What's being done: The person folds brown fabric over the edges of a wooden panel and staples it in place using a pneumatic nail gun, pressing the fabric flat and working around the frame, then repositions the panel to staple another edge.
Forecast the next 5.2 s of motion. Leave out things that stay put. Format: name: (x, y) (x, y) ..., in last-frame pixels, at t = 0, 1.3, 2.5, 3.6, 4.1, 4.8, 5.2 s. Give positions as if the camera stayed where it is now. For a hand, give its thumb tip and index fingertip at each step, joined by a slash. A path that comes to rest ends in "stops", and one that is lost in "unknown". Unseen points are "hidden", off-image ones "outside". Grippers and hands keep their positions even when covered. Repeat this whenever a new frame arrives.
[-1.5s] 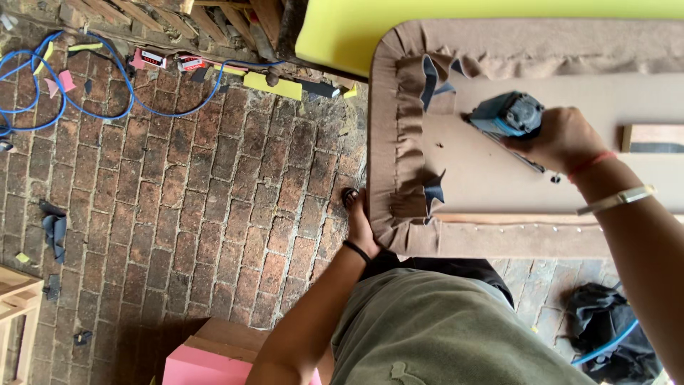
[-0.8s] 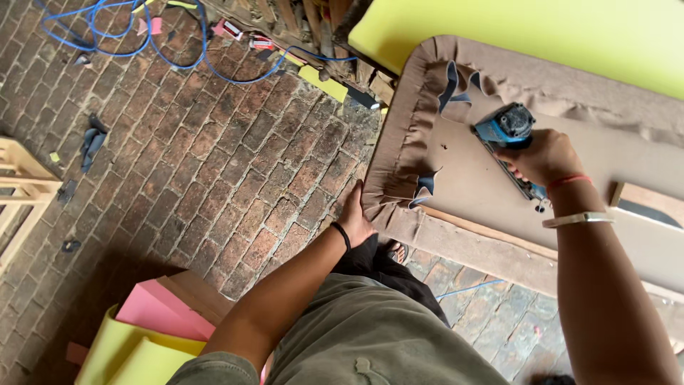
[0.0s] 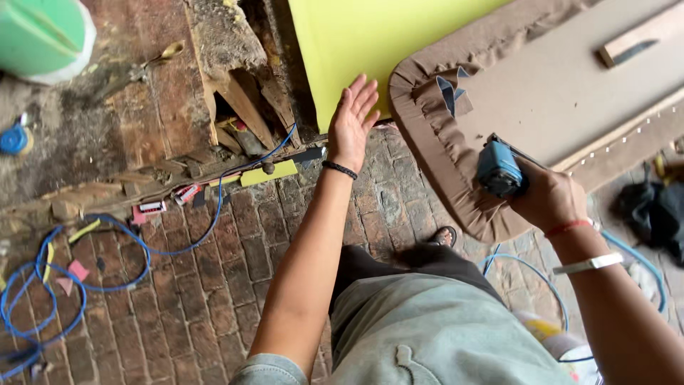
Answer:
fabric-covered wooden panel: (556, 102) (569, 97) outside outside outside outside outside
blue pneumatic staple gun: (504, 171) (620, 251) (473, 164) outside (535, 104) (665, 65) outside
brown upholstery fabric: (438, 150) (433, 160) outside outside outside outside outside
left hand: (349, 91)/(368, 80) (398, 105)/(389, 81) (456, 38)/outside outside outside outside outside
right hand: (502, 187)/(510, 161) (612, 231)/(604, 223) (451, 153)/(460, 154) (523, 13)/(527, 13) (505, 114)/(507, 118) (627, 77)/(626, 88) outside

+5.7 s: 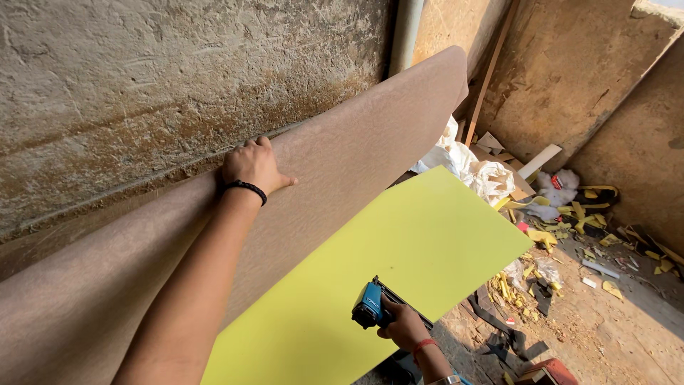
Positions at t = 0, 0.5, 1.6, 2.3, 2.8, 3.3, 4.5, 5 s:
fabric-covered wooden panel: (273, 214) (283, 201) (262, 216) (283, 244) (307, 329) (304, 333) (354, 291) (162, 283)
blue pneumatic staple gun: (379, 307) (403, 261) (401, 255) stops
brown upholstery fabric: (289, 214) (309, 172) (291, 170) (331, 208) (442, 303) (421, 329) (299, 359) (621, 353)
left hand: (295, 184)/(259, 147) (317, 154)/(286, 125) (253, 159)/(215, 158) (315, 240)/(292, 197) outside/(379, 333) (311, 365)/(298, 331) outside unknown
right hand: (381, 333)/(379, 291) (401, 279)/(397, 251) (327, 234)/(321, 232) (348, 249)/(336, 237) (405, 339)/(387, 346) (391, 357)/(381, 364) outside outside

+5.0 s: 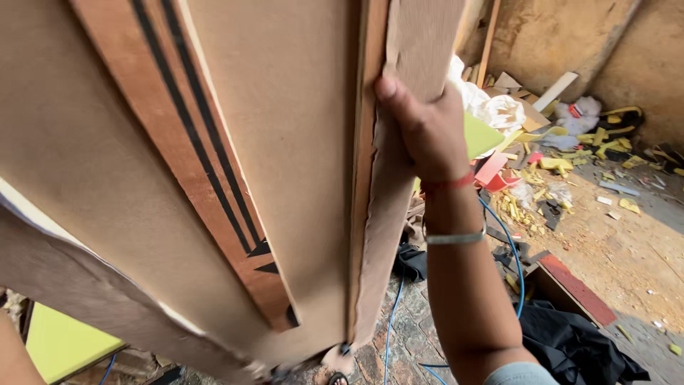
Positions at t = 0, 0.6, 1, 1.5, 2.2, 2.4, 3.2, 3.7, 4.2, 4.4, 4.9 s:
fabric-covered wooden panel: (219, 160) (223, 203) (230, 246) (259, 241) (279, 257) (257, 251) stops
blue pneumatic staple gun: (398, 161) (398, 161) (398, 161) (398, 161) (398, 161) (398, 161) (390, 159) (269, 214) (106, 289) (115, 284) (84, 294)
brown upholstery fabric: (411, 64) outside (69, 190) outside outside outside outside outside outside outside outside
left hand: (16, 269)/(22, 234) (45, 326)/(88, 303) (126, 314)/(156, 301) (197, 269)/(214, 263) (256, 279)/(278, 293) (262, 269)/(272, 277) (264, 246)/(272, 250) (151, 334)/(164, 332) outside outside outside

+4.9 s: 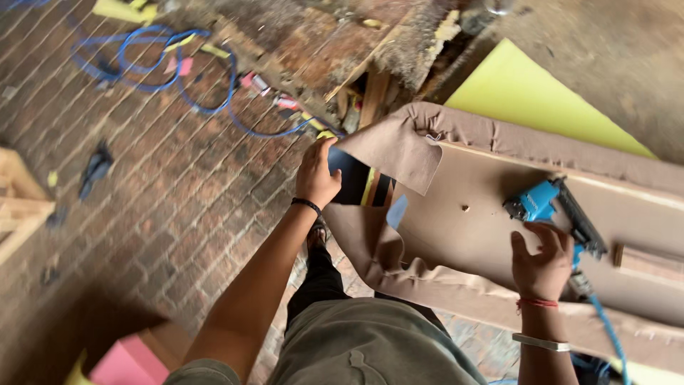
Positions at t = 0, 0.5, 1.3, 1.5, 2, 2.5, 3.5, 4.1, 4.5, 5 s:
brown upholstery fabric: (385, 160) (389, 172) (385, 162) (384, 161) (391, 164) (391, 155) (398, 178) (392, 180) (392, 180) (393, 187)
left hand: (340, 170)/(333, 139) (349, 181)/(341, 175) (349, 202)/(338, 189) (343, 184)/(323, 159) (353, 174)/(355, 152) (375, 187)/(367, 186) (387, 141)/(405, 138) (399, 147)/(408, 149) (401, 141)/(411, 124) (399, 146)/(407, 131)
right hand: (512, 234)/(524, 224) (383, 218)/(392, 205) (378, 193)/(366, 191) (376, 178)/(368, 165) (390, 195)/(392, 193) (416, 153)/(399, 161) (408, 181)/(414, 171) (404, 179)/(411, 179) (412, 166)/(417, 165) (418, 175)/(420, 173)

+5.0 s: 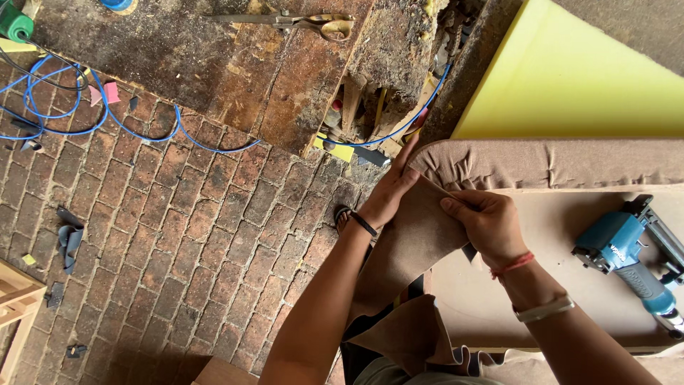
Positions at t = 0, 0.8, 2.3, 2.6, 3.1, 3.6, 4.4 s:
blue pneumatic staple gun: (628, 255) (628, 255) (628, 255) (558, 223) (493, 193) (576, 209) (554, 172)
brown upholstery fabric: (417, 230) (416, 229) (434, 225) (437, 222) (435, 230) (437, 224) (379, 237)
left hand: (411, 171)/(413, 138) (412, 168)/(419, 140) (440, 189)/(399, 143) (442, 188)/(400, 141) (451, 189)/(408, 138) (448, 186)/(406, 135) (386, 278)/(370, 263)
right hand: (444, 204)/(444, 197) (443, 213)/(451, 194) (585, 263)/(652, 228) (539, 247)/(554, 236) (487, 213)/(495, 198) (553, 224)/(576, 205) (358, 260)/(348, 218)

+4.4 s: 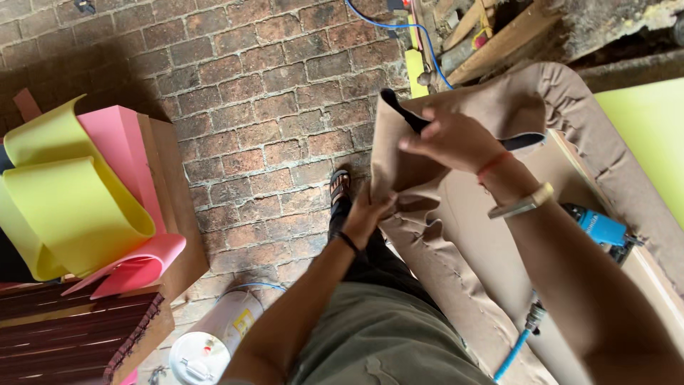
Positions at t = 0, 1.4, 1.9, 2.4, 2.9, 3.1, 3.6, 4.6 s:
blue pneumatic staple gun: (598, 233) (598, 233) (598, 233) (598, 233) (598, 233) (598, 233) (598, 233) (470, 202)
brown upholstery fabric: (427, 160) (434, 150) (428, 155) (426, 155) (424, 149) (423, 147) (432, 148) (435, 144)
left hand: (391, 196)/(385, 181) (421, 219)/(417, 181) (383, 190)/(379, 165) (385, 186)/(385, 178) (399, 184)/(401, 176) (399, 185)/(401, 178) (425, 226)/(424, 190) (441, 233)/(439, 201)
right hand: (413, 147)/(431, 121) (434, 191)/(431, 202) (432, 181)/(425, 189) (429, 189)/(449, 201) (417, 190)/(433, 166) (406, 197)/(406, 182) (430, 207)/(430, 208) (484, 230)/(491, 220)

